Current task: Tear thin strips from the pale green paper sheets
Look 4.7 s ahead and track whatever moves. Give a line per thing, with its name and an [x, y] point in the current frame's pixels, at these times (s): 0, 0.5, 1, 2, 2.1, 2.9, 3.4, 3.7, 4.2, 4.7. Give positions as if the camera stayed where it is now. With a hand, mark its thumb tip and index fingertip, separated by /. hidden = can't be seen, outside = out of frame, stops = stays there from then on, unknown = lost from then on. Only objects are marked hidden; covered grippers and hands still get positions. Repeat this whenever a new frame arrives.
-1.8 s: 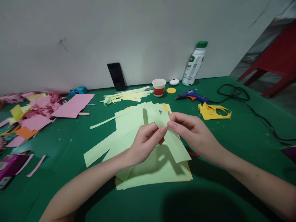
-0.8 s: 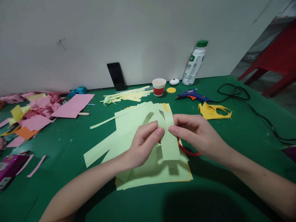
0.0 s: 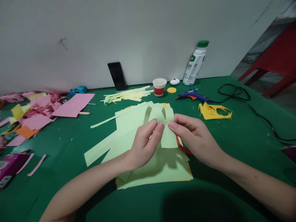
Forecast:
pale green paper strip, split lengthwise: [160, 113] [158, 112] [157, 112] [156, 112] [155, 112] [151, 105] [115, 118] [120, 116] [117, 117] [117, 117]
wide pale green paper strip: [114, 141] [114, 141] [114, 141] [114, 141] [114, 141] [114, 141] [114, 141] [114, 141] [114, 141] [104, 145]
left hand: [164, 123]/[154, 139] [164, 125]/[156, 142] [163, 124]/[156, 139] [162, 123]/[162, 137] [167, 126]/[161, 138] [108, 125]/[103, 135] [87, 130]/[84, 130] [105, 128]/[102, 128] [124, 133]/[126, 132] [128, 135]/[128, 129]
right hand: [166, 122]/[179, 137] [163, 125]/[175, 136] [163, 125]/[176, 137] [161, 124]/[175, 123] [161, 126]/[174, 117] [180, 96]/[172, 89] [138, 101]/[138, 101] [142, 106]/[143, 103] [143, 117]/[144, 115] [141, 113]/[142, 110]

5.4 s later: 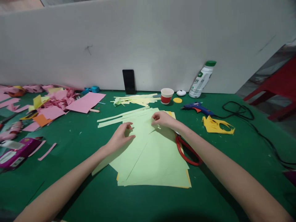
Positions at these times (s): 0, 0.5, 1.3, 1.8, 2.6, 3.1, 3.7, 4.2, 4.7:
wide pale green paper strip: [130, 141] [138, 153] [154, 163] [159, 158] [157, 159] [156, 158] [153, 158] [157, 156] [149, 164]
left hand: [135, 135]/[134, 126] [156, 121]/[168, 126] [188, 139]/[184, 136] [174, 134]/[182, 135] [176, 137]/[177, 140] [177, 139]/[176, 141] [181, 136]/[186, 134] [173, 131]/[175, 136] [175, 144]/[172, 152]
right hand: [150, 120]/[150, 119] [172, 122]/[167, 124] [183, 127]/[187, 130] [178, 132]/[184, 138] [178, 136]/[183, 142] [178, 136]/[182, 141] [180, 128]/[189, 137] [187, 124]/[194, 133] [172, 138]/[177, 148]

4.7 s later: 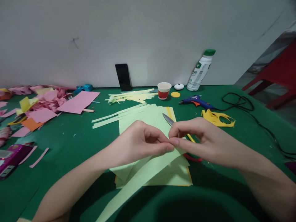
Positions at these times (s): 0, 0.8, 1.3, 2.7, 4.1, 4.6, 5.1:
wide pale green paper strip: [143, 174] [148, 162] [151, 158] [161, 156] [171, 146] [191, 142] [211, 155]
left hand: [174, 147]/[170, 157] [176, 148]/[169, 152] [172, 146]/[164, 152] [172, 157]/[153, 154] [159, 149]/[154, 155] [136, 121]/[155, 118] [164, 145]/[167, 147]
right hand: [170, 139]/[176, 152] [180, 134]/[185, 142] [187, 129]/[187, 134] unknown

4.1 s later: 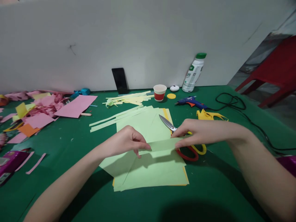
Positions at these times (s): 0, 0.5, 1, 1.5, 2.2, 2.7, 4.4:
wide pale green paper strip: [164, 146] [182, 141] [199, 153] [200, 148] [198, 147] [199, 149] [189, 137]
left hand: [152, 149]/[148, 156] [131, 124]/[149, 120] [157, 145]/[160, 147] [145, 133]/[148, 136] [151, 131]/[153, 130] [156, 141]/[157, 141] [142, 126]/[143, 127]
right hand: [175, 146]/[186, 153] [164, 137]/[180, 146] [160, 146]/[174, 158] [165, 138]/[175, 150] [166, 140]/[185, 150] [159, 140]/[169, 151] [169, 132]/[183, 144]

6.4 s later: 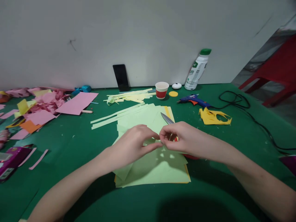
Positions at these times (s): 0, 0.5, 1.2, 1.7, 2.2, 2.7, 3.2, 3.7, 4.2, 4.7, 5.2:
wide pale green paper strip: [158, 141] [158, 143] [153, 145] [145, 139] [151, 142] [155, 140] [156, 144] [150, 134] [148, 132] [153, 144] [149, 136]
left hand: [160, 144]/[159, 142] [152, 140]/[149, 146] [158, 143]/[156, 150] [153, 137]/[152, 145] [161, 144]/[160, 151] [159, 140]/[155, 151] [160, 143]/[156, 154] [151, 135]/[149, 145] [148, 133]/[145, 143] [156, 143]/[151, 154] [151, 138]/[147, 147]
right hand: [165, 143]/[166, 148] [175, 141]/[179, 146] [175, 141]/[182, 146] [184, 121]/[186, 125] [163, 140]/[161, 145] [169, 135]/[169, 139] [163, 141]/[163, 146] [180, 122]/[183, 126] [181, 114]/[178, 114] [159, 140]/[157, 145] [174, 126]/[174, 130]

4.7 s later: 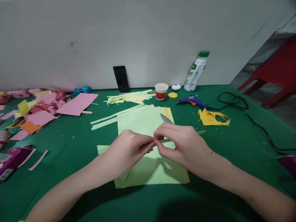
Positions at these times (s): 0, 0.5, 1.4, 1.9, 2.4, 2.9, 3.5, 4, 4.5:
wide pale green paper strip: [153, 144] [148, 136] [146, 137] [154, 139] [161, 129] [161, 141] [165, 130] [176, 134] [183, 143]
left hand: [155, 143]/[150, 154] [150, 138]/[146, 147] [150, 138]/[150, 143] [152, 138]/[155, 142] [143, 126]/[146, 130] [160, 143]/[164, 145] [146, 127]/[148, 131] [149, 130]/[151, 133] [151, 132]/[155, 135]
right hand: [158, 140]/[156, 145] [172, 126]/[173, 130] [165, 136]/[163, 133] [166, 139]/[170, 150] unknown

